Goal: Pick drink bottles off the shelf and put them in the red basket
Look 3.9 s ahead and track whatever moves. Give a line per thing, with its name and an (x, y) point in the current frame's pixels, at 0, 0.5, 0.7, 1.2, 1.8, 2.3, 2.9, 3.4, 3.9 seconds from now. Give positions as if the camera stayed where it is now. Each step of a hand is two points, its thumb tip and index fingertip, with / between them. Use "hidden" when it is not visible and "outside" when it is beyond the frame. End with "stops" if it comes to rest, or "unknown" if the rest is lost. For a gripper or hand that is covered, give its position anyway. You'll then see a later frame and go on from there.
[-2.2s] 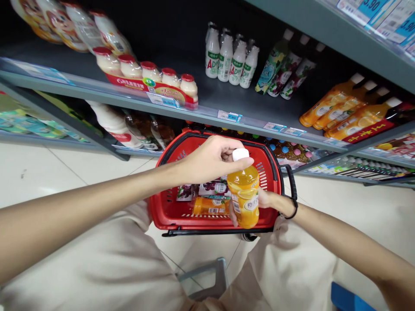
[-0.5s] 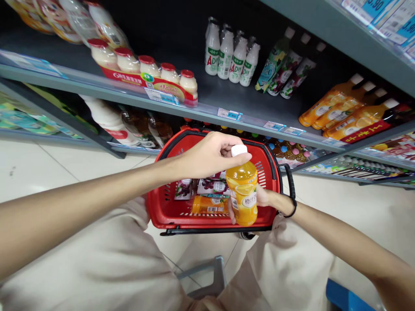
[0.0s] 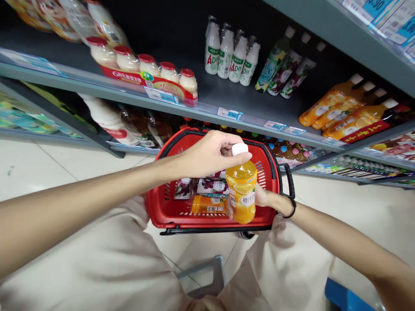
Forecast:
left hand: (252, 158)/(244, 161) (251, 158)/(243, 161) (251, 158)/(243, 162) (250, 157)/(243, 161) (248, 149)/(238, 155) (252, 154)/(239, 160) (250, 152)/(238, 158) (251, 150)/(241, 154) (250, 148)/(242, 150)
right hand: (240, 178)/(232, 208) (236, 183)/(235, 210) (237, 179)/(229, 208) (239, 174)/(230, 199) (240, 168)/(231, 193) (240, 175)/(236, 203) (239, 171)/(233, 203) (239, 173)/(233, 199) (242, 169)/(233, 193)

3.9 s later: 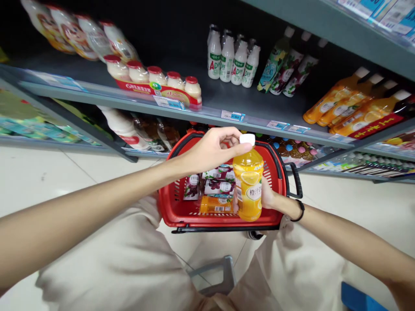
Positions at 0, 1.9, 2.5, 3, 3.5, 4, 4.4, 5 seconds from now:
orange juice bottle with white cap: (248, 181) (270, 192) (265, 196) (256, 188) stops
orange juice bottle with white cap: (366, 116) (366, 116) (366, 116) (366, 116) (366, 116) (366, 116) (361, 116) (380, 115)
right hand: (247, 168)/(239, 192) (286, 182)/(283, 185) (279, 181)/(276, 181) (275, 181)/(274, 182) (280, 173)/(280, 178) (321, 134)/(323, 131) (361, 109)/(396, 110) (363, 116)/(386, 114)

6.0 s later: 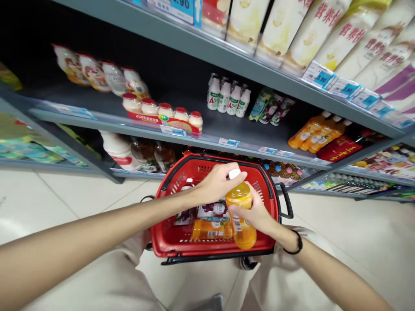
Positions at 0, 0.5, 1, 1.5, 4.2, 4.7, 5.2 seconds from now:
orange juice bottle with white cap: (241, 213) (238, 215) (239, 220) (236, 222) (238, 218) (239, 213) (240, 215)
left hand: (248, 174)/(235, 183) (251, 170)/(238, 181) (248, 177)/(239, 186) (244, 177)/(235, 188) (247, 183)/(236, 191) (251, 180)/(238, 188) (251, 180)/(241, 191)
right hand: (230, 205)/(235, 191) (244, 193)/(226, 222) (243, 197)/(227, 227) (236, 202)/(222, 229) (249, 196)/(226, 221) (246, 192)/(231, 215) (248, 193)/(229, 218)

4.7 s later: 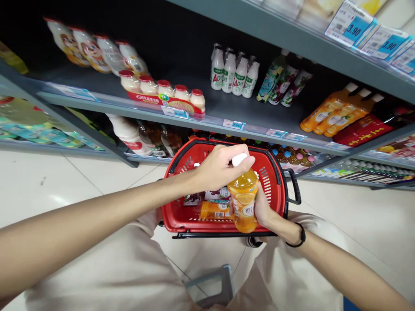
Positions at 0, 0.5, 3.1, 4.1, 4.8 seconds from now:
orange juice bottle with white cap: (243, 196) (244, 197) (245, 189) (232, 159) (229, 202)
left hand: (255, 161)/(242, 169) (255, 159)/(245, 172) (257, 175)/(243, 173) (246, 142)/(241, 145) (234, 213)/(240, 193)
right hand: (251, 175)/(235, 197) (253, 176)/(232, 200) (253, 170)/(240, 178) (238, 173)/(236, 183) (255, 179)/(264, 188)

